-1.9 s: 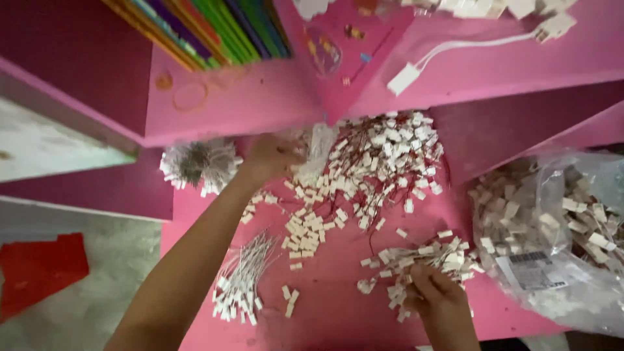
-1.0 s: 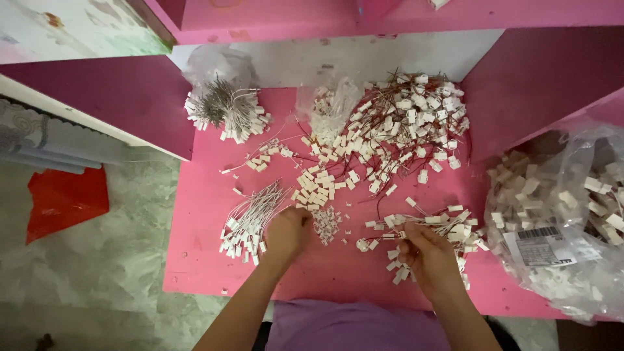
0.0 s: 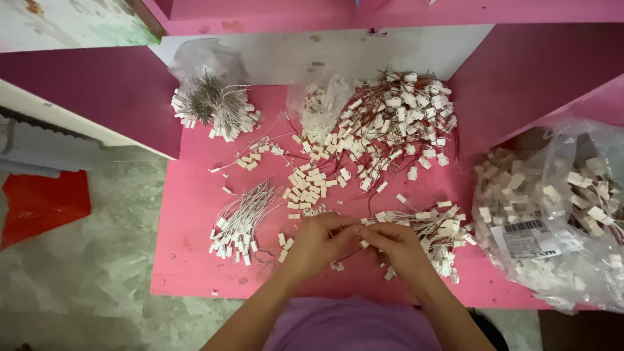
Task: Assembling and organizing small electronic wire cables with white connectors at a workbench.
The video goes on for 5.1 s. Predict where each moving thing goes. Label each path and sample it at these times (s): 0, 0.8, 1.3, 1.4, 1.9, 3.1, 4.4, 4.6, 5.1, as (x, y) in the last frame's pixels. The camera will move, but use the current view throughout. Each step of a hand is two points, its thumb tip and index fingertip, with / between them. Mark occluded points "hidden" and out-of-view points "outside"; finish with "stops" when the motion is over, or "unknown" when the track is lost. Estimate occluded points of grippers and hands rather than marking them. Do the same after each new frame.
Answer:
red wire cable with white connectors: (351, 250) (361, 234) (357, 243) (355, 242) (307, 271) (335, 281) (349, 248) (349, 245) (335, 245)
white wire cable with white connector: hidden hidden hidden hidden (281, 245) (288, 239) (302, 263) (307, 260) (300, 247)
left hand: (355, 227)/(357, 221) (356, 238)/(357, 227) (253, 238)/(251, 242) (255, 243)/(249, 246) (282, 231)/(281, 239) (270, 206)/(279, 203) (321, 231)/(325, 235) (319, 231)/(325, 234) (315, 234)/(321, 237)
right hand: (367, 232)/(360, 237) (370, 225)/(369, 228) (374, 220)/(370, 226) (370, 217)/(366, 224) (301, 239)/(298, 241) (311, 244)/(307, 246) (334, 211)/(328, 216) (335, 213)/(329, 214) (339, 208)/(331, 214)

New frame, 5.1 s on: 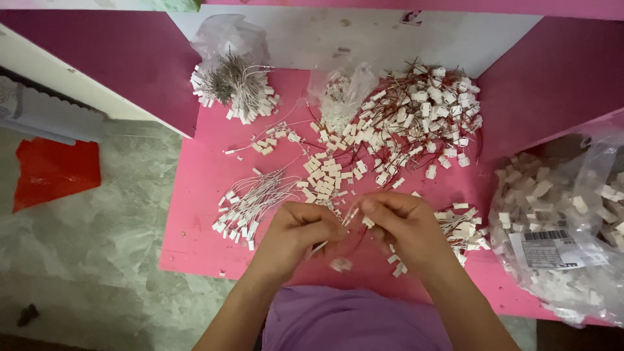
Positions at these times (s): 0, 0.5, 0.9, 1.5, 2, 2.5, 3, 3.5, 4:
red wire cable with white connectors: (357, 245) (357, 239) (370, 225) (363, 228) (364, 227) (367, 225) (369, 225) (370, 225) (362, 229)
white wire cable with white connector: (323, 244) (327, 241) (357, 221) (351, 215) (354, 216) (341, 225) (362, 212) (363, 212) (358, 216)
left hand: (338, 232)/(345, 236) (340, 231)/(344, 239) (352, 228)/(352, 237) (351, 231)/(355, 241) (354, 228)/(357, 232) (358, 220)/(358, 220) (361, 217)/(357, 213) (362, 218)/(358, 215) (358, 212)/(360, 217)
right hand: (365, 208)/(355, 213) (373, 205)/(363, 204) (366, 201)/(362, 199) (361, 210)/(352, 210) (364, 206)/(356, 207) (374, 202)/(362, 208) (372, 203)/(362, 205) (373, 202)/(364, 208) (383, 207)/(367, 206)

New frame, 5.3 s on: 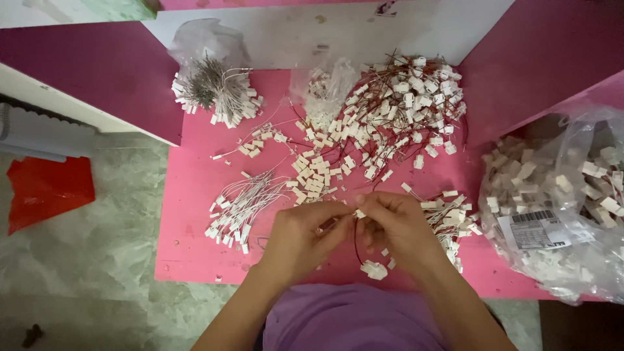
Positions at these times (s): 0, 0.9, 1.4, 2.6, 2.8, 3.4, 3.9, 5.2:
red wire cable with white connectors: (358, 246) (377, 226) (380, 225) (351, 222) (348, 225) (357, 247) hidden hidden
white wire cable with white connector: (343, 216) (361, 233) (372, 228) (345, 216) (342, 220) (354, 228) hidden hidden
left hand: (347, 221)/(348, 208) (317, 227)/(313, 226) (338, 224)/(337, 220) (356, 221)/(358, 208) (359, 221)/(360, 208) (363, 229)/(366, 215) (365, 192)/(361, 189) (356, 196)/(358, 195)
right hand: (363, 198)/(359, 217) (389, 207)/(383, 218) (389, 209)/(388, 218) (381, 207)/(375, 206) (379, 207)/(377, 209) (375, 218)/(374, 220) (459, 226)/(457, 230) (361, 214)/(353, 216)

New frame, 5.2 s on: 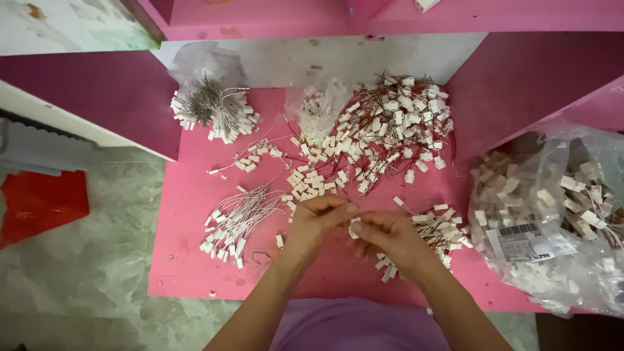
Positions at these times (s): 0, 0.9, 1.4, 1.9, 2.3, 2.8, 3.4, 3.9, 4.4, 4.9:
red wire cable with white connectors: (353, 222) (328, 267) (307, 267) (277, 265) (294, 253) (316, 242) (315, 249) (306, 249) (304, 249) (329, 215)
small white connector housing: hidden hidden hidden (332, 185) (336, 182) (343, 195) (340, 199) (338, 204) (331, 209) (334, 210)
left hand: (350, 210)/(353, 208) (338, 240)/(345, 243) (319, 238)/(328, 244) (285, 234)/(294, 238) (301, 225)/(308, 228) (326, 216)/(331, 221) (330, 221)/(332, 229) (324, 216)/(327, 226) (324, 215)/(324, 225) (326, 214)/(330, 217)
right hand: (357, 227)/(348, 229) (353, 226)/(348, 228) (334, 226)/(331, 230) (336, 190)/(331, 182) (333, 193)/(333, 180) (355, 189)/(345, 185) (347, 191)/(341, 186) (345, 197)/(338, 189) (338, 203)/(332, 198) (345, 203)/(339, 199)

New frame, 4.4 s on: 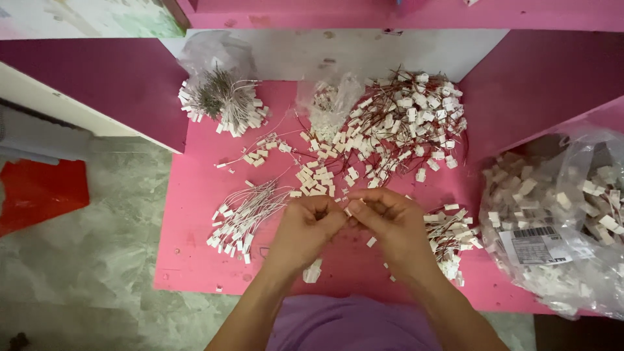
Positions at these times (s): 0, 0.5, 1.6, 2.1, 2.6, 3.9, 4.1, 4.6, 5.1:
red wire cable with white connectors: (321, 251) (347, 217) (371, 219) (373, 222) (368, 229) (320, 280) (343, 280) (364, 277) (369, 273)
small white connector housing: (349, 211) (352, 212) (378, 219) (381, 219) (375, 227) (316, 258) (333, 251) (344, 248) (345, 254)
white wire cable with white connector: hidden hidden hidden hidden hidden (287, 239) (296, 225) (301, 215) (328, 216)
left hand: (342, 216)/(342, 226) (344, 215)/(348, 219) (370, 221)/(373, 211) (372, 224)/(377, 212) (368, 231)/(370, 221) (277, 229)/(282, 233) (265, 226)/(269, 222) (313, 227)/(322, 226) (323, 223)/(327, 220)
right hand: (358, 205)/(350, 199) (364, 205)/(357, 200) (387, 217)/(382, 218) (394, 217)/(389, 218) (385, 222)/(381, 224) (304, 250)/(302, 252) (322, 242)/(312, 244) (333, 231)/(326, 244) (333, 239)/(325, 245)

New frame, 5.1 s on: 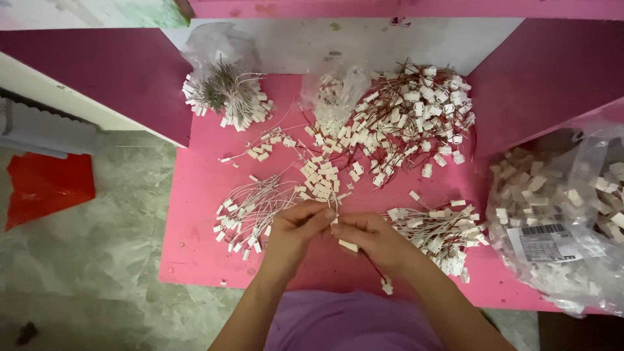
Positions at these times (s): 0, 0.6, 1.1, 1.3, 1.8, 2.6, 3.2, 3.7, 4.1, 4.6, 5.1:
red wire cable with white connectors: (372, 265) (385, 223) (393, 231) (370, 223) (365, 221) (366, 219) (366, 220) (368, 224) (378, 244) (360, 249) (355, 235)
small white connector housing: (349, 246) (383, 221) (383, 220) (377, 206) (373, 208) (363, 210) (363, 210) (371, 215) (397, 226) (385, 228) (380, 221)
white wire cable with white connector: (332, 208) (337, 213) (341, 230) (361, 215) (360, 217) (355, 210) (355, 210) (352, 222) (372, 239) (366, 238) (351, 223)
left hand: (328, 215)/(332, 212) (333, 196)/(342, 196) (352, 215)/(358, 219) (356, 219)/(355, 227) (355, 221)/(356, 228) (352, 219)/(352, 226) (355, 216)/(350, 223) (353, 214)/(350, 223) (342, 220)/(342, 216) (377, 219)/(375, 209) (376, 224)/(379, 214)
right hand: (337, 231)/(328, 237) (369, 205)/(359, 198) (374, 200)/(366, 205) (382, 190)/(373, 193) (382, 191)/(379, 197) (370, 200)/(363, 197) (369, 200)/(361, 201) (380, 198)/(371, 210) (400, 211)/(393, 222) (388, 213)/(377, 221) (386, 214)/(379, 220)

